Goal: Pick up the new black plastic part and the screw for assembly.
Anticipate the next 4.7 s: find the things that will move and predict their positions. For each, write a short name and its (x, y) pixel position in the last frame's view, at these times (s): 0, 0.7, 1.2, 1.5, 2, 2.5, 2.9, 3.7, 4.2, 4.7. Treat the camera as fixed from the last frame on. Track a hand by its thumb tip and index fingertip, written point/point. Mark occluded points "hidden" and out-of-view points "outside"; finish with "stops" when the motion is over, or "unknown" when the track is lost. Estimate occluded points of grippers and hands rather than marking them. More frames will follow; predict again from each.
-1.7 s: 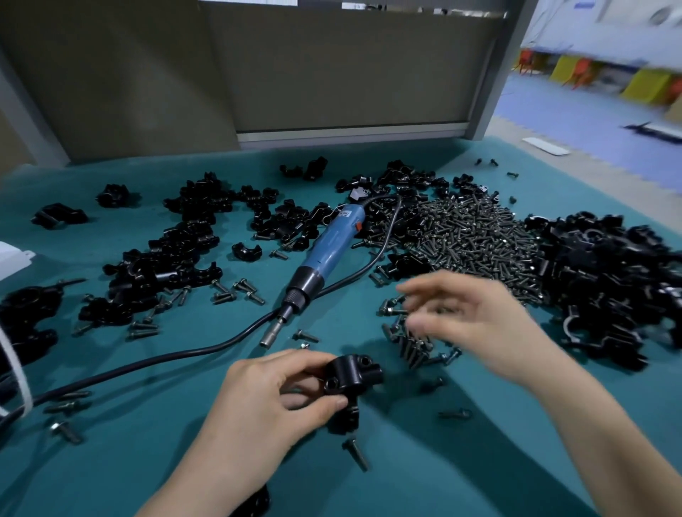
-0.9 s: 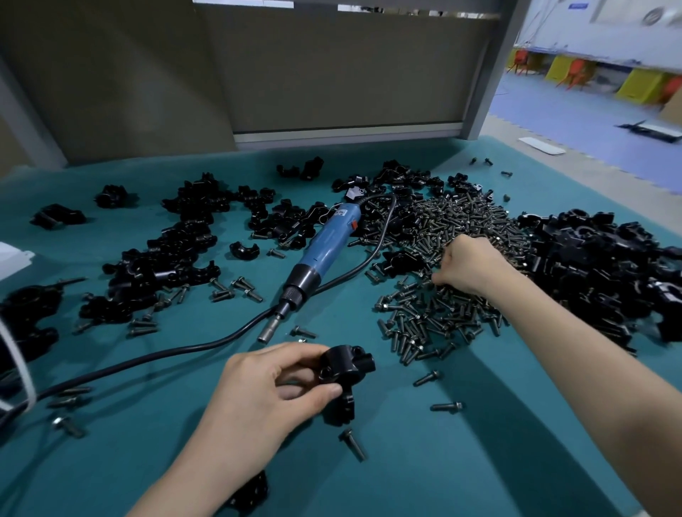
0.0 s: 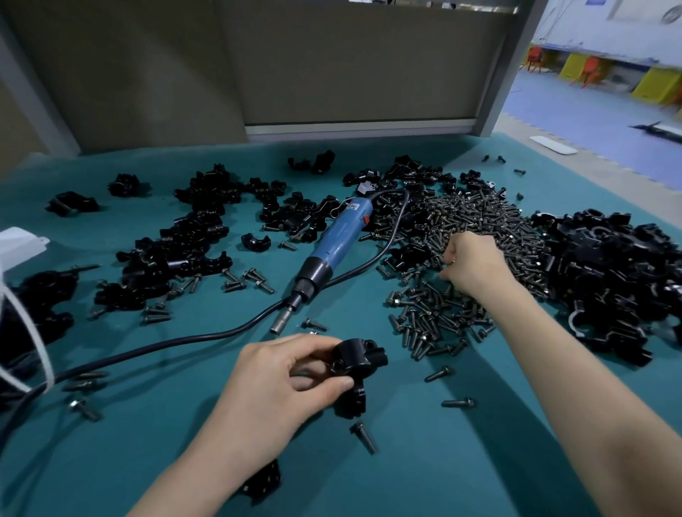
black plastic ring clamp: (356, 360) (355, 358) (357, 358) (361, 361) (371, 380) (354, 353) (352, 350) (347, 338) (335, 340) (341, 339)
dark metal screw: (442, 269) (370, 330) (369, 338) (363, 338) (352, 339) (341, 339) (351, 335) (371, 327) (355, 328) hidden
left hand: (350, 385)/(361, 348) (348, 386)/(354, 356) (349, 383)/(355, 354) (353, 385)/(362, 355) (359, 390)/(365, 385) (353, 352)/(353, 332) (361, 366)/(356, 326) (352, 358)/(341, 307) (347, 349)/(341, 315) (358, 359)/(350, 309)
right hand: (452, 270)/(450, 265) (364, 329)/(361, 321) (363, 336)/(364, 335) (368, 346)/(378, 347) (376, 362)/(381, 351) (395, 319)/(379, 314) (391, 325)/(370, 313) (365, 350)/(362, 317) (341, 363)/(343, 316) (356, 353)/(341, 311)

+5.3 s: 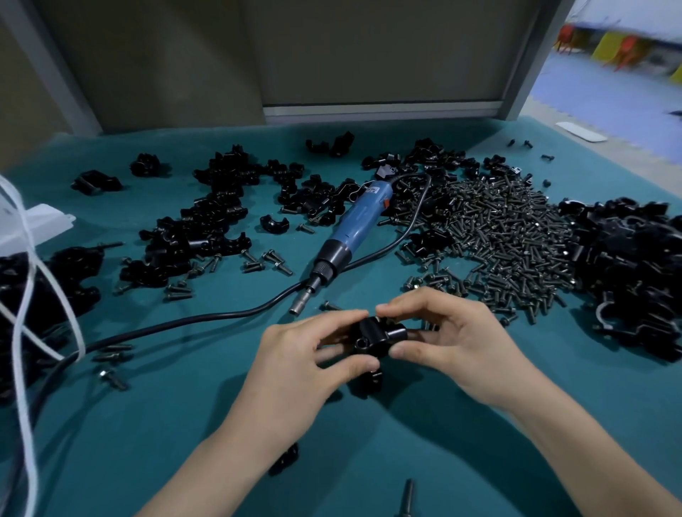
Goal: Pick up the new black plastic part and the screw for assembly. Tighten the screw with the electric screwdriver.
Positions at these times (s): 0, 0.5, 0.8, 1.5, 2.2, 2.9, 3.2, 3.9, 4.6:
blue electric screwdriver: (350, 232) (350, 232) (350, 232) (350, 230) (435, 164) (422, 135) (418, 132) (403, 142) (399, 161)
black plastic ring clamp: (375, 337) (373, 340) (371, 338) (356, 328) (305, 307) (303, 307) (301, 306) (300, 308) (295, 327)
dark metal screw: hidden hidden hidden (369, 309) (316, 290) (318, 292) (315, 293) (318, 301) (311, 310)
left hand: (379, 370)/(377, 316) (385, 363)/(390, 316) (379, 352)/(381, 326) (369, 344)/(359, 307) (322, 320)/(307, 267) (321, 319)/(307, 270) (319, 317)/(303, 266) (306, 299)/(314, 290) (302, 294)/(305, 307)
right hand: (393, 352)/(378, 316) (388, 351)/(371, 316) (386, 351)/(363, 320) (322, 222)/(362, 229) (455, 98)/(418, 114) (432, 60)/(412, 79) (429, 56)/(407, 72) (408, 68)/(386, 86) (398, 90)/(395, 105)

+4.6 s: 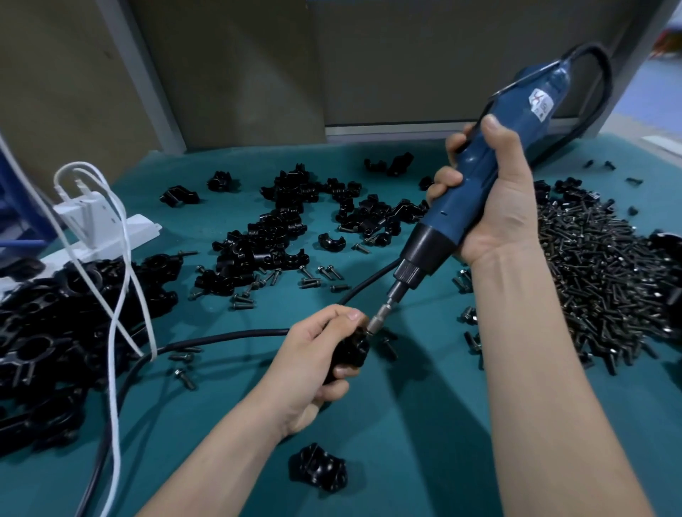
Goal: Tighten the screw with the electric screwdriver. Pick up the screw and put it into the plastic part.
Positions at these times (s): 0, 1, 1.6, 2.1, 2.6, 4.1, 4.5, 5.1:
blue electric screwdriver: (469, 192) (456, 187) (452, 188) (462, 213) (468, 222) (421, 281) stops
black plastic ring clamp: (350, 350) (347, 353) (343, 352) (343, 348) (342, 344) (327, 314) (330, 313) (328, 328)
right hand: (472, 121)/(468, 136) (452, 123)/(447, 133) (446, 124)/(442, 136) (499, 155)/(478, 155) (511, 174)/(490, 173) (485, 207)/(486, 214) (539, 241)/(526, 243) (538, 254)/(537, 259)

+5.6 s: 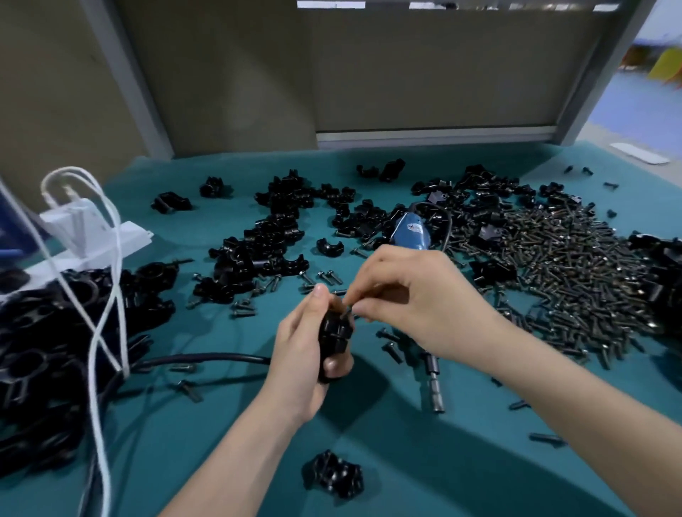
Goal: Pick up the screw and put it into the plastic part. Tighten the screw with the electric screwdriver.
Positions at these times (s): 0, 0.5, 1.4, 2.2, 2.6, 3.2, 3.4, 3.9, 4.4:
blue electric screwdriver: (411, 243) (411, 243) (417, 289) (431, 217) (424, 216) (413, 218) (408, 217) (405, 217) (401, 213)
black plastic ring clamp: (334, 337) (335, 340) (323, 337) (320, 338) (325, 345) (320, 342) (315, 341) stops
dark metal screw: (347, 311) (348, 319) (334, 323) (339, 324) (340, 332) (333, 332) (328, 332) (327, 334) hidden
left hand: (324, 287)/(347, 312) (330, 285)/(351, 322) (327, 298)/(332, 317) (325, 294)/(331, 323) (329, 300)/(332, 331) (326, 300)/(327, 330) (324, 301)/(325, 327) (321, 304)/(322, 329) (316, 306)/(316, 328)
right hand: (353, 308)/(344, 307) (350, 322)/(338, 313) (394, 253)/(420, 242) (445, 157)/(434, 167) (431, 154)/(426, 166) (418, 158)/(417, 169) (414, 157)/(412, 170) (408, 157)/(406, 168) (405, 153)/(406, 165)

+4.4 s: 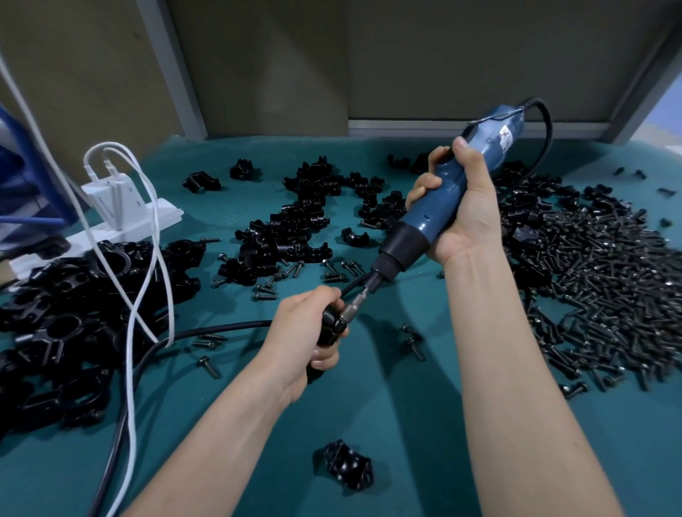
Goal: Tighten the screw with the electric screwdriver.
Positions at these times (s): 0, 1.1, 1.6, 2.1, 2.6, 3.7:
blue electric screwdriver: (435, 207) (487, 222) (459, 217) (467, 216) (478, 220) (458, 211)
black plastic ring clamp: (329, 328) (360, 311) (337, 338) (338, 319) (336, 307) (332, 312)
left hand: (337, 295)/(336, 317) (359, 301)/(391, 295) (330, 289)/(348, 314) (329, 315)/(333, 295) (330, 294)/(363, 278) (327, 273)/(346, 282)
right hand: (443, 144)/(443, 156) (532, 175)/(516, 175) (494, 163)/(478, 167) (506, 162)/(489, 166) (520, 166)/(504, 168) (489, 153)/(474, 163)

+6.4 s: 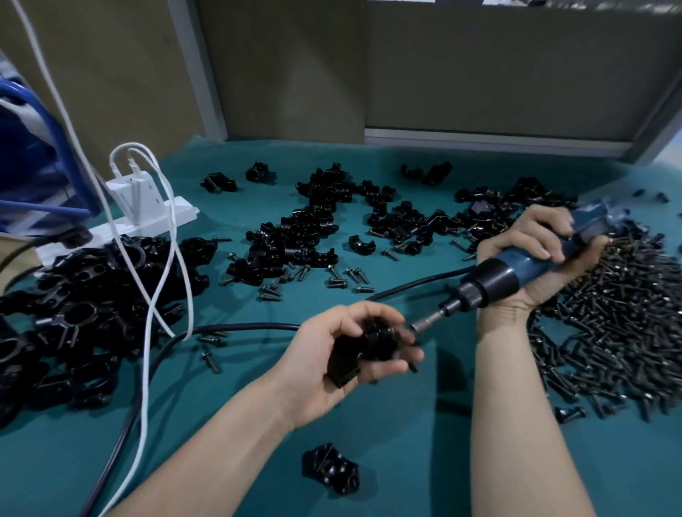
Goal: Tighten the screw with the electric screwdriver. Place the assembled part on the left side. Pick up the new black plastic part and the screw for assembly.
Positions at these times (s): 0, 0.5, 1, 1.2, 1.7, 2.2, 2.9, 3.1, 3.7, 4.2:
blue electric screwdriver: hidden (486, 272) (445, 282) (453, 280) (455, 269) (466, 245) (445, 257) (449, 252) (512, 269) (512, 269)
black plastic ring clamp: (365, 346) (328, 325) (50, 243) (84, 248) hidden hidden hidden hidden hidden hidden
black plastic clamp half: hidden hidden hidden hidden hidden (314, 165) (340, 204) (350, 219) (399, 293) (391, 324)
black plastic clamp cap: hidden hidden hidden hidden hidden (394, 177) (397, 179) (387, 173) (464, 262) (499, 356)
left hand: (363, 338)/(402, 328) (329, 327)/(361, 303) (59, 237)/(60, 216) (93, 237)/(106, 219) (305, 183)/(329, 170) (308, 163)/(310, 163) (380, 201)/(371, 189) (367, 188)/(366, 188) (408, 270)/(415, 271) (412, 345)/(413, 294)

